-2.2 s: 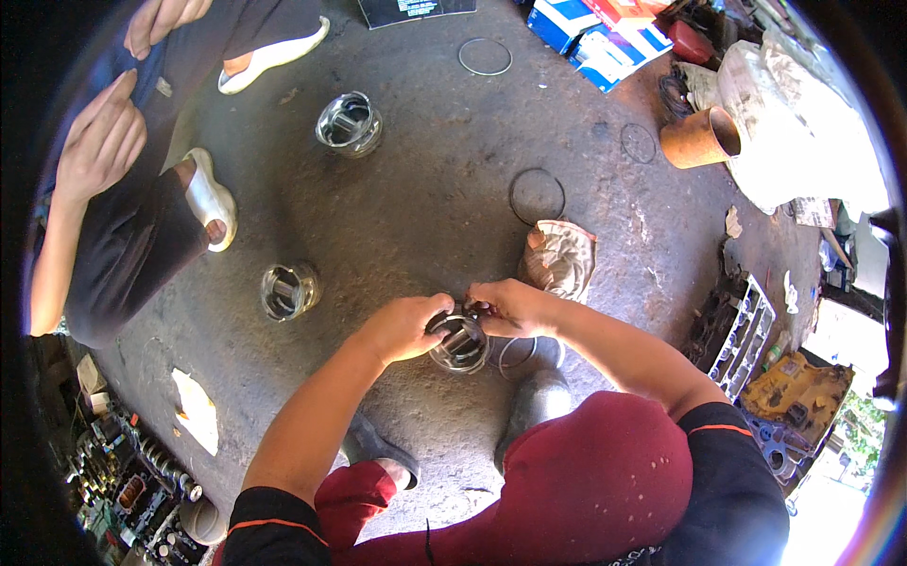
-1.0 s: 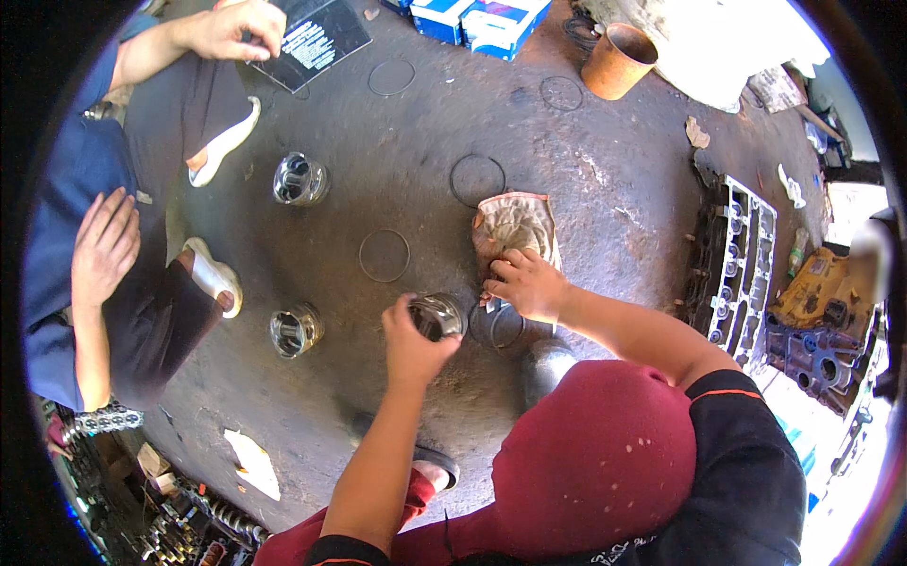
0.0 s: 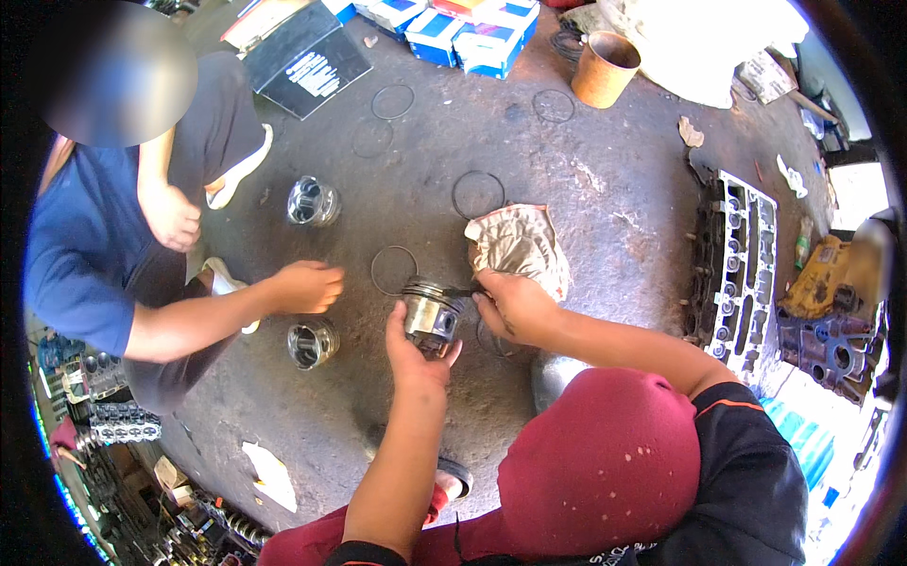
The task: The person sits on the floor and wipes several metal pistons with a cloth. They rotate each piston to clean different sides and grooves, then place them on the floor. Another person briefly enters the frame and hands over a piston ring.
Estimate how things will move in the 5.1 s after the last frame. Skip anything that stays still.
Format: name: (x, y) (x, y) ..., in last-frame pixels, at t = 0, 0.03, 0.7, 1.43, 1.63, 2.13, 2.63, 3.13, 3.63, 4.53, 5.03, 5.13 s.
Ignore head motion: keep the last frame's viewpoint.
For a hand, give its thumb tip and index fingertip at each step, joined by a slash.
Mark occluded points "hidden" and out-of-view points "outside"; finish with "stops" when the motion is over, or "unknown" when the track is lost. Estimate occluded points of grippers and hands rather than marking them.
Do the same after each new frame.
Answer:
metal piston: (431, 317) (433, 317) (455, 334) stops
small flat metal scraper blade: (459, 293) (461, 292) (482, 250) (500, 257) (507, 250) (524, 245) (531, 247) (528, 252) (489, 138) (403, 140) (380, 103) (381, 143)
thin metal piston ring: (394, 270) (394, 270) (394, 268) (395, 265) (393, 267) (393, 258) (437, 188) (492, 113) (492, 118) (408, 115) (366, 87) (365, 86)
left hand: (399, 305)/(420, 306) (403, 305)/(422, 307) (355, 244)/(358, 250) (411, 297)/(399, 291) (407, 299)/(399, 295) (409, 285)/(398, 278) (410, 243)/(401, 240) (315, 171)/(319, 145) (225, 362)/(213, 330) (302, 345)/(295, 312) (308, 360)/(297, 319) (324, 359)/(311, 316)
right hand: (481, 301)/(482, 287) (482, 300)/(484, 288) (497, 261)/(504, 256) (511, 265)/(517, 261) (520, 260)/(528, 258) (530, 255)/(535, 253) (539, 259)/(541, 256) (539, 265)/(543, 264) (494, 148)/(501, 136) (418, 140)/(421, 132) (388, 119)/(391, 108) (398, 151)/(400, 139)

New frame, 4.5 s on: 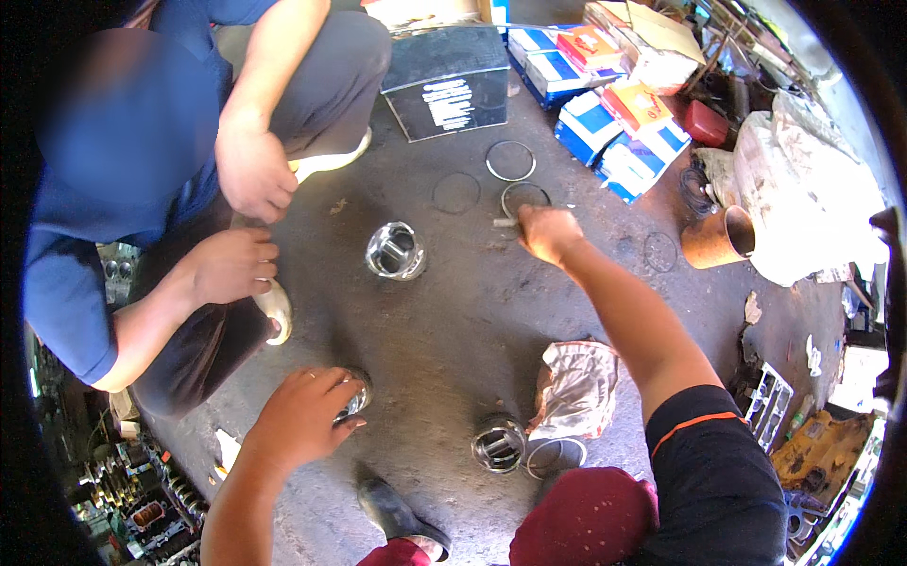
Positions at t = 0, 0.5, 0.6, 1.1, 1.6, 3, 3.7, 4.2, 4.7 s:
metal piston: (499, 444) (499, 444) (499, 444) (504, 436) (516, 391) (302, 436) (331, 410) (312, 472) (295, 513)
small flat metal scraper blade: (507, 222) (499, 170) (486, 216) (556, 388) (587, 341) hidden hidden hidden hidden
dirty cloth rag: (575, 389) (575, 389) (575, 389) (575, 389) (575, 389) (172, 256) (359, 196) (376, 185) (378, 187)
thin metal piston ring: (526, 202) (494, 147) stops
left hand: (356, 425)/(357, 388) (361, 445)/(360, 400) (378, 448)/(374, 401) (524, 466)/(500, 403) (523, 414)/(495, 360) (302, 466)/(266, 401) (331, 437)/(291, 379) (317, 505)/(278, 445) (291, 542)/(258, 493)
right hand: (522, 231)/(528, 222) (501, 193)/(507, 180) (500, 234)/(505, 221) (545, 402)/(559, 390) (599, 374)/(611, 359) (197, 177)/(217, 169) (354, 216)/(379, 201) (428, 191)/(428, 163) (432, 201)/(428, 185)

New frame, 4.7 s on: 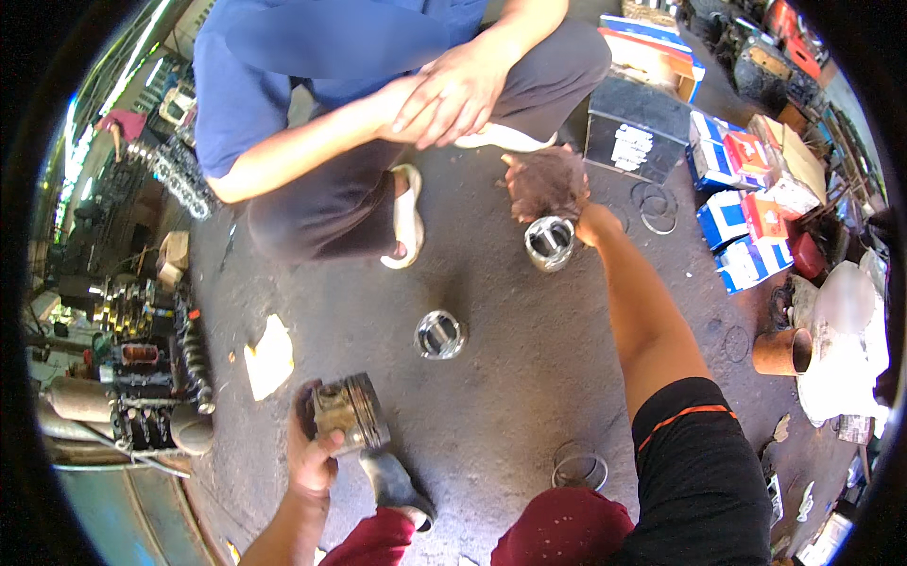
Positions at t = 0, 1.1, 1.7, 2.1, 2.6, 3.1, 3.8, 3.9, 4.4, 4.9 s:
metal piston: (349, 415) (300, 387) (366, 335) (501, 298) (698, 346) (615, 565) outside (193, 458) (197, 179) (75, 402)
small flat metal scraper blade: hidden hidden hidden (602, 301) hidden hidden (653, 555) (648, 561) outside (531, 550)
dirty cloth rag: (546, 184) (588, 284) (429, 366) (458, 371) stops
left hand: (338, 437)/(317, 380) (291, 397)/(279, 349) (344, 337)/(352, 292) (413, 218)/(507, 243) (620, 506)/(711, 168) outside outside/(148, 44) outside/(145, 59) (176, 496)/(135, 150) outside/(83, 265)
right hand: (583, 218)/(582, 204) (565, 269)/(571, 257) (453, 358)/(464, 323) (527, 358)/(567, 238) (759, 411)/(724, 297) (834, 499)/(740, 365) outside/(625, 565) outside/(599, 558) outside outside

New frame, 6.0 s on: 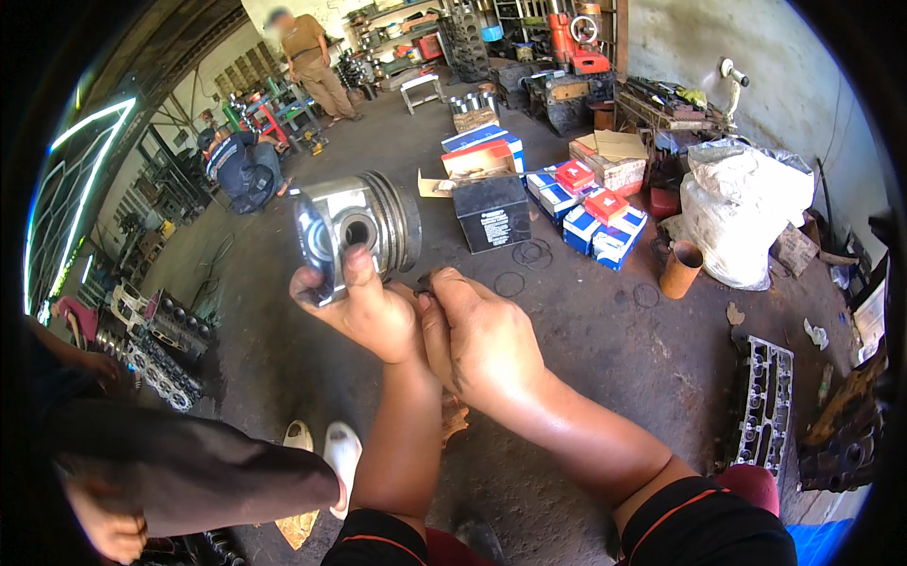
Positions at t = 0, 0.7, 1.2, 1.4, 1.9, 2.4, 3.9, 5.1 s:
metal piston: (357, 233) (372, 231) (366, 231) (378, 229) (365, 239) (370, 229) (438, 227) (353, 258)
small flat metal scraper blade: (422, 287) (415, 289) (406, 290) (408, 289) (418, 290) (404, 291) hidden (561, 150)
left hand: (346, 244)/(317, 256) (334, 250)/(343, 241) (331, 251)/(331, 250) (354, 244)/(331, 246) (356, 244)/(328, 267) (341, 242)/(332, 249) (476, 286)/(422, 209) (395, 377)/(328, 207)
right hand: (429, 303)/(439, 298) (428, 304)/(436, 303) (420, 305)/(430, 304) (428, 304)/(433, 302) (436, 309)/(447, 309) (428, 309)/(435, 303) (531, 218)/(469, 258) (516, 287)/(471, 275)

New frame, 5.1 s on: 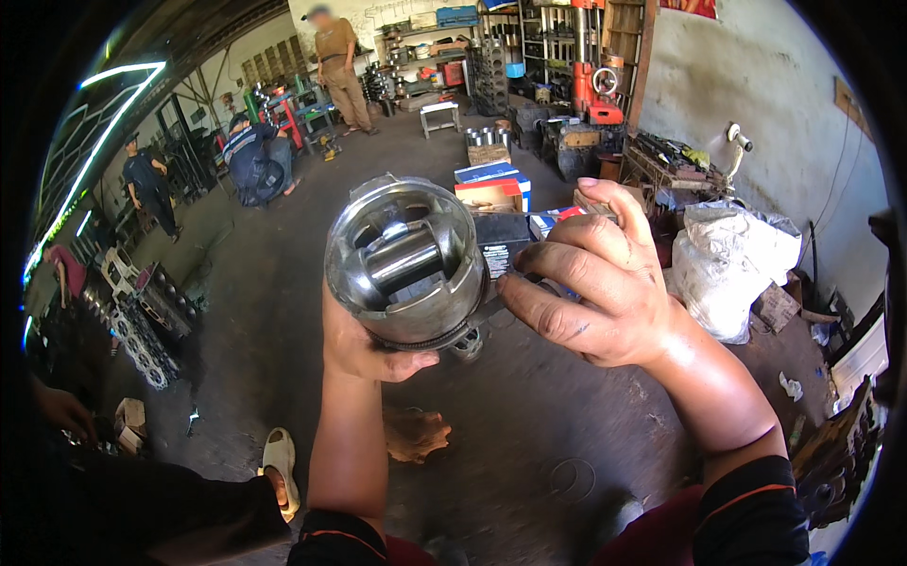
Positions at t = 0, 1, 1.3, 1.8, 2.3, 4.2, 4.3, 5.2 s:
metal piston: (407, 263) (468, 304) (478, 289) (487, 305) (477, 370) (535, 455) (544, 448) (549, 465)
small flat metal scraper blade: (592, 207) (500, 356) (496, 340) (502, 326) (575, 313) hidden hidden (571, 459)
left hand: (426, 372)/(389, 215) (462, 369)/(447, 245) (476, 348)/(456, 241) (508, 345)/(471, 280) (478, 378)/(468, 366) (576, 469)/(565, 448) (574, 464)/(558, 441) (553, 485)/(529, 451)
right hand: (540, 308)/(512, 292) (520, 371)/(525, 345) (511, 357)/(523, 328) (515, 341)/(526, 320) (584, 328)/(588, 310) (574, 476)/(564, 438) (570, 471)/(560, 432) (567, 476)/(570, 465)

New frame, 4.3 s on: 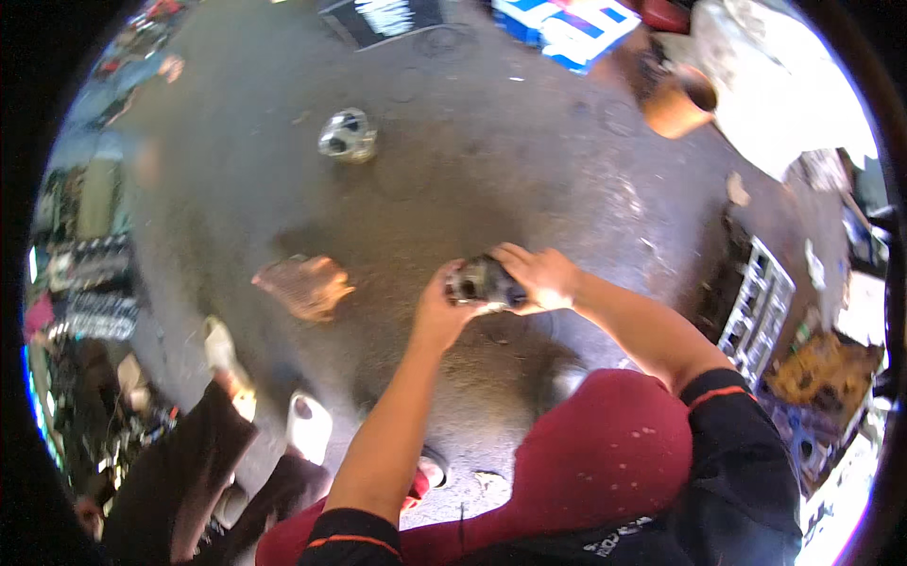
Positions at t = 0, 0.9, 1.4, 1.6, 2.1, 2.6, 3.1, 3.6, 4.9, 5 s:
metal piston: (482, 283) (492, 307) (492, 294) (491, 288) (489, 289) (484, 285) (493, 289) (493, 292) (495, 301) (497, 301)
small flat metal scraper blade: hidden (525, 298) (523, 283) (513, 284) (515, 289) (506, 275) (518, 274) (513, 271) (502, 278) (503, 278)
left hand: (524, 314)/(503, 273) (498, 337)/(462, 287) (495, 317)/(488, 271) (490, 307)/(477, 262) (484, 302)/(471, 260) (486, 301)/(467, 248) (497, 313)/(479, 264) (501, 315)/(483, 265) (508, 318)/(488, 275) (510, 316)/(490, 276)
right hand: (522, 318)/(506, 257) (515, 328)/(524, 303) (512, 305)/(532, 286) (520, 293)/(533, 280) (514, 296)/(520, 283) (499, 286)/(506, 275) (504, 287)/(513, 285) (503, 284)/(514, 277) (499, 291)/(520, 281) (500, 290)/(521, 280)

